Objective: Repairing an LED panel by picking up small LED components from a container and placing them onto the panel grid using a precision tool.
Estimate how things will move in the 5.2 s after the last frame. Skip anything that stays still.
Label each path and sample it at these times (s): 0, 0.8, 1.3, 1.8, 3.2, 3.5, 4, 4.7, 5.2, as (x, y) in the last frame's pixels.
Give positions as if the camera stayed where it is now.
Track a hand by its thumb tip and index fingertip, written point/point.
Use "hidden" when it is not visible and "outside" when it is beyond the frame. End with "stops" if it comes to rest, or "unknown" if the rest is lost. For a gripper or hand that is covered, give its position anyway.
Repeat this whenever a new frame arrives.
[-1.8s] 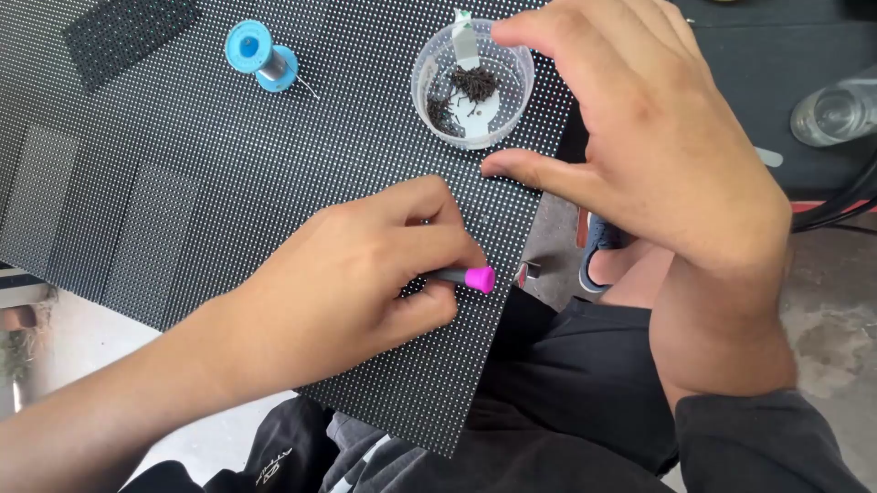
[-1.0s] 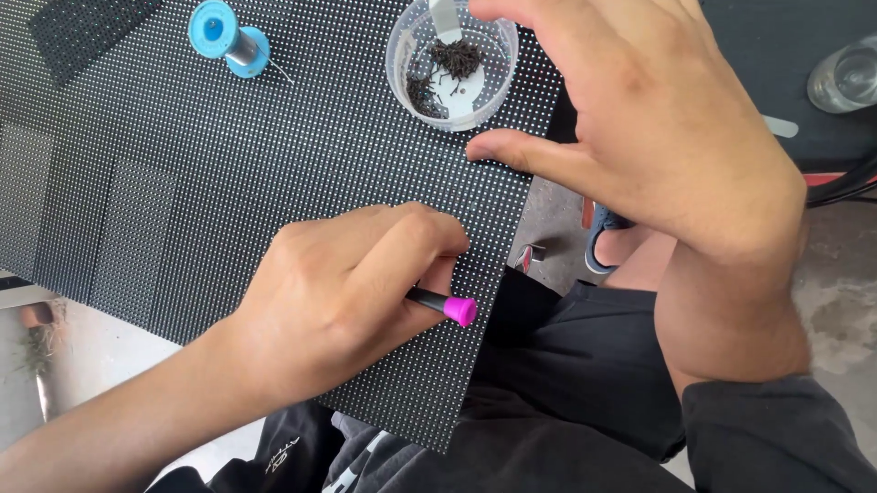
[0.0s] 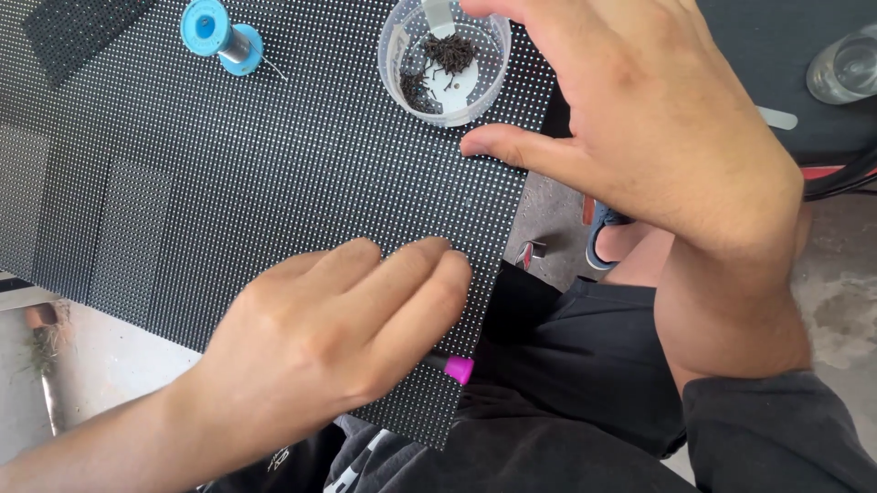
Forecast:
black precision screwdriver with magenta cap: (430, 360) (355, 224) (369, 265) (373, 263) hidden hidden hidden hidden hidden
left hand: (433, 263)/(442, 269) (416, 251)/(251, 111) (414, 264)/(339, 223) (419, 262)/(342, 214) (444, 321)/(453, 264) (429, 289)/(465, 281) (425, 254)/(467, 266) (403, 249)/(455, 248) (401, 259)/(455, 267)
right hand: (466, 140)/(484, 9) (458, 139)/(473, 8) (456, 141)/(474, 16) (459, 140)/(475, 16) (459, 139)/(478, 21) (460, 143)/(477, 24) (459, 139)/(472, 22) (454, 144)/(468, 27) (453, 141)/(462, 27)

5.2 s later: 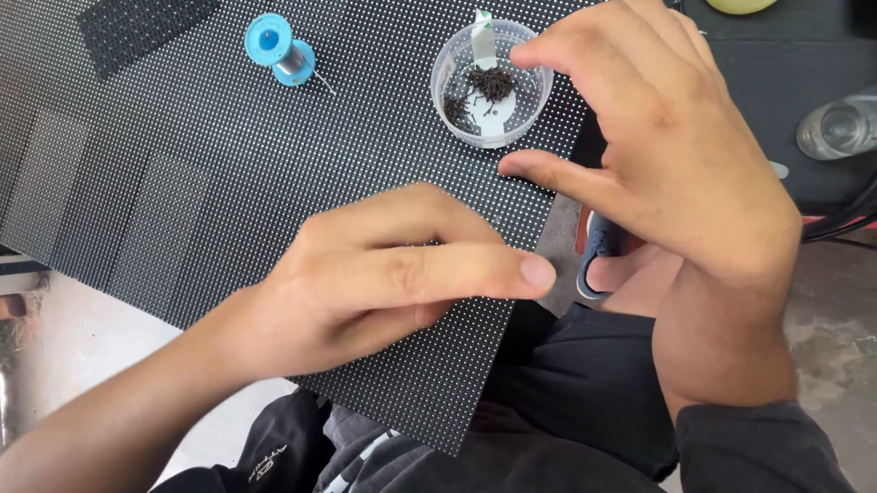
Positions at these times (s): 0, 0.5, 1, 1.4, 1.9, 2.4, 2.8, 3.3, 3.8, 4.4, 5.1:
black precision screwdriver with magenta cap: hidden hidden hidden (399, 71) (484, 67) (414, 23) (395, 9) (379, 4) (418, 45) (474, 101) (433, 48)
clear plastic cup of tiny black parts: (492, 84) (492, 84) (494, 75) (510, 61) (510, 68) (503, 70) (507, 65) (519, 51) outside outside outside
left hand: (466, 261)/(527, 269) (466, 261)/(516, 259) (469, 276)/(508, 258) (389, 93)/(471, 4) (493, 75)/(475, 54) (497, 36)/(500, 25) (486, 21)/(502, 18) (463, 28)/(475, 27) (475, 93)/(502, 51) (494, 110)/(520, 83) (474, 61)/(492, 12)
right hand: (500, 162)/(521, 64) (487, 150)/(521, 27) (486, 136)/outside (509, 125)/(539, 0) (509, 116)/(537, 3) (502, 125)/(532, 5) (505, 124)/(540, 1) (514, 108)/outside (541, 61)/outside (543, 51)/outside outside

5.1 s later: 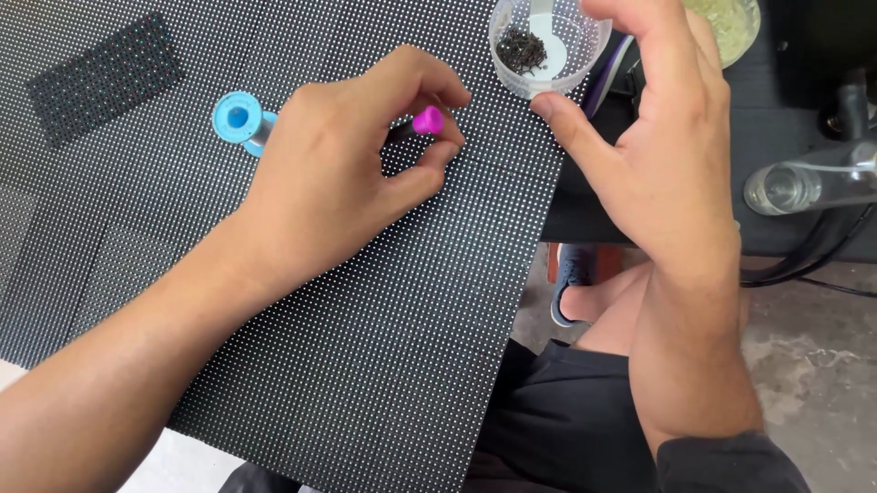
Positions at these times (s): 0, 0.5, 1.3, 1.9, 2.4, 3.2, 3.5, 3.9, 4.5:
black precision screwdriver with magenta cap: (399, 133) (427, 160) (455, 179) (505, 196) (521, 204) (529, 181) (426, 59) (455, 106) (491, 131)
left hand: (439, 142)/(455, 103) (443, 163)/(481, 114) (471, 178)/(518, 105) (505, 177)/(561, 118) (516, 160)/(578, 130) (513, 165)/(546, 145) (502, 15)/(529, 78) (513, 118)/(500, 83) (520, 166)/(533, 54)
right hand: (539, 87)/(584, 16) (622, 83)/(632, 62) (594, 168)/(538, 176) (586, 161)/(552, 167) (599, 164)/(545, 165) (594, 166)/(557, 168) (580, 163)/(552, 166) (569, 154)/(537, 149) (564, 163)/(529, 150)

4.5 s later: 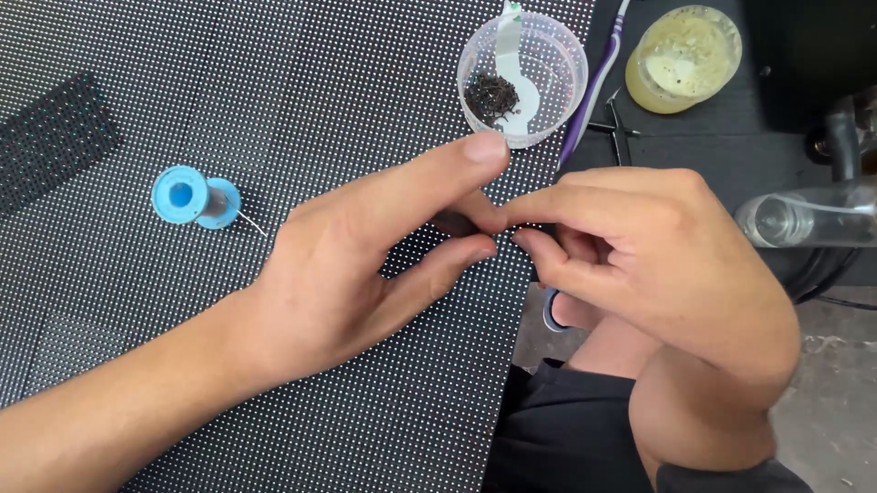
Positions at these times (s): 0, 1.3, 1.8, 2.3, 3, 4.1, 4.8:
black precision screwdriver with magenta cap: (449, 222) (430, 183) (430, 177) (435, 186) (470, 233) (524, 162) (513, 217)
left hand: (487, 246)/(487, 151) (477, 220)/(426, 90) (478, 214)/(428, 82) (480, 213)/(436, 88) (489, 240)/(490, 168) (506, 191)/(577, 166) (540, 262)/(569, 181)
right hand: (536, 232)/(497, 221) (524, 224)/(493, 219) (528, 222)/(489, 221) (529, 220)/(501, 228) (524, 231)/(494, 239) (540, 222)/(591, 245) (582, 201)/(564, 190)

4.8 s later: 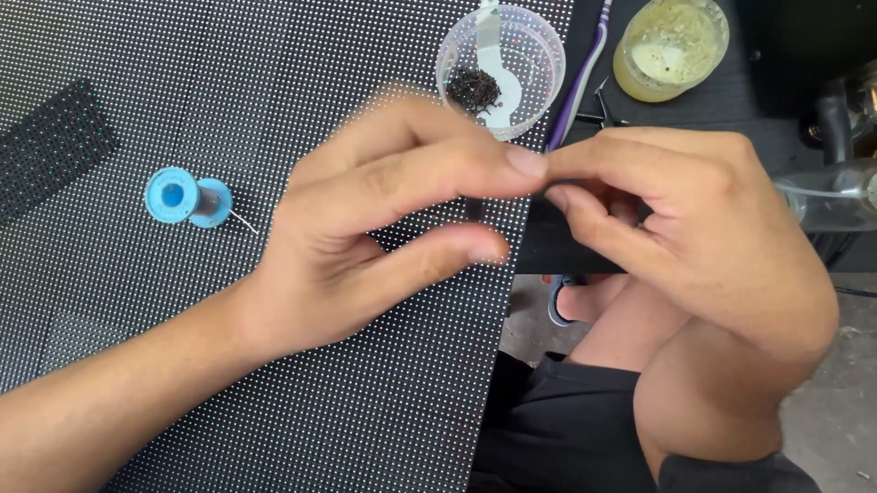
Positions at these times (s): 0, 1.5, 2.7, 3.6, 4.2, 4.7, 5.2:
black precision screwdriver with magenta cap: (473, 207) (346, 61) (776, 28) (637, 122) (589, 225) (624, 167) (609, 201)
left hand: (502, 251)/(524, 170) (326, 39)/outside (489, 114)/(501, 83) (471, 38)/(469, 54) (478, 30)/(468, 51) (480, 53)/(472, 82) (483, 62)/(466, 72)
right hand: (557, 191)/(540, 181) (538, 226)/(470, 245) (728, 68)/(726, 57) (618, 179)/(637, 189) (587, 268)/(634, 272) (626, 213)/(615, 222) (530, 256)/(568, 212)

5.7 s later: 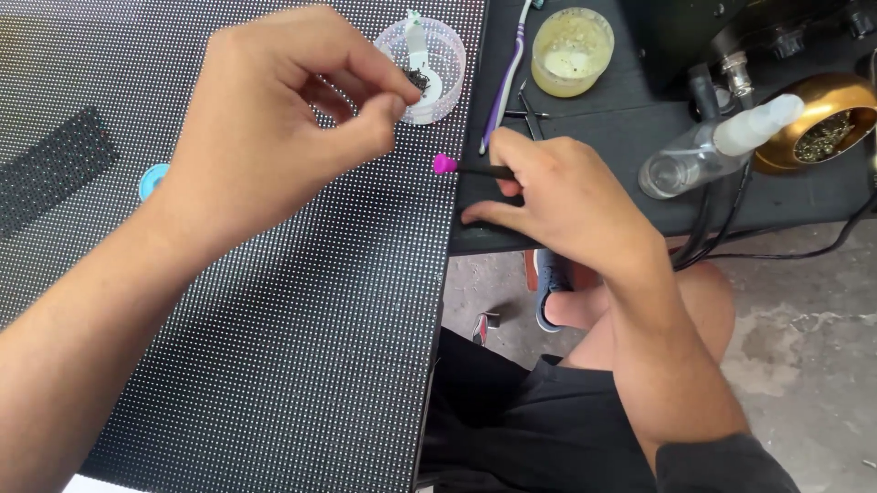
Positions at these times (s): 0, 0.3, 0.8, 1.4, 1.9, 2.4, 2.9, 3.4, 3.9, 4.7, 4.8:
black precision screwdriver with magenta cap: (499, 173) (510, 189) (675, 282) (842, 476) (794, 395) (630, 120) (597, 105) (517, 135) (348, 70) (391, 95) (420, 117)
left hand: (391, 101)/(412, 99) (377, 124)/(394, 123) (334, 185)/(342, 190) (421, 200)/(434, 207) (420, 207)/(438, 149) (413, 180)/(468, 152) (477, 221)/(489, 170) (457, 174)/(458, 64) (337, 50)/outside (388, 96)/(378, 70) (412, 121)/(417, 90)
right hand: (465, 220)/(508, 182) (469, 245)/(480, 208) (598, 255)/(608, 278) (803, 464)/(795, 462) (833, 373)/(810, 331) (568, 111)/(559, 152) (567, 133)/(561, 150) (510, 151)/(481, 150) (469, 200)/(443, 196) (451, 180)/(465, 93) (458, 161)/(459, 117)

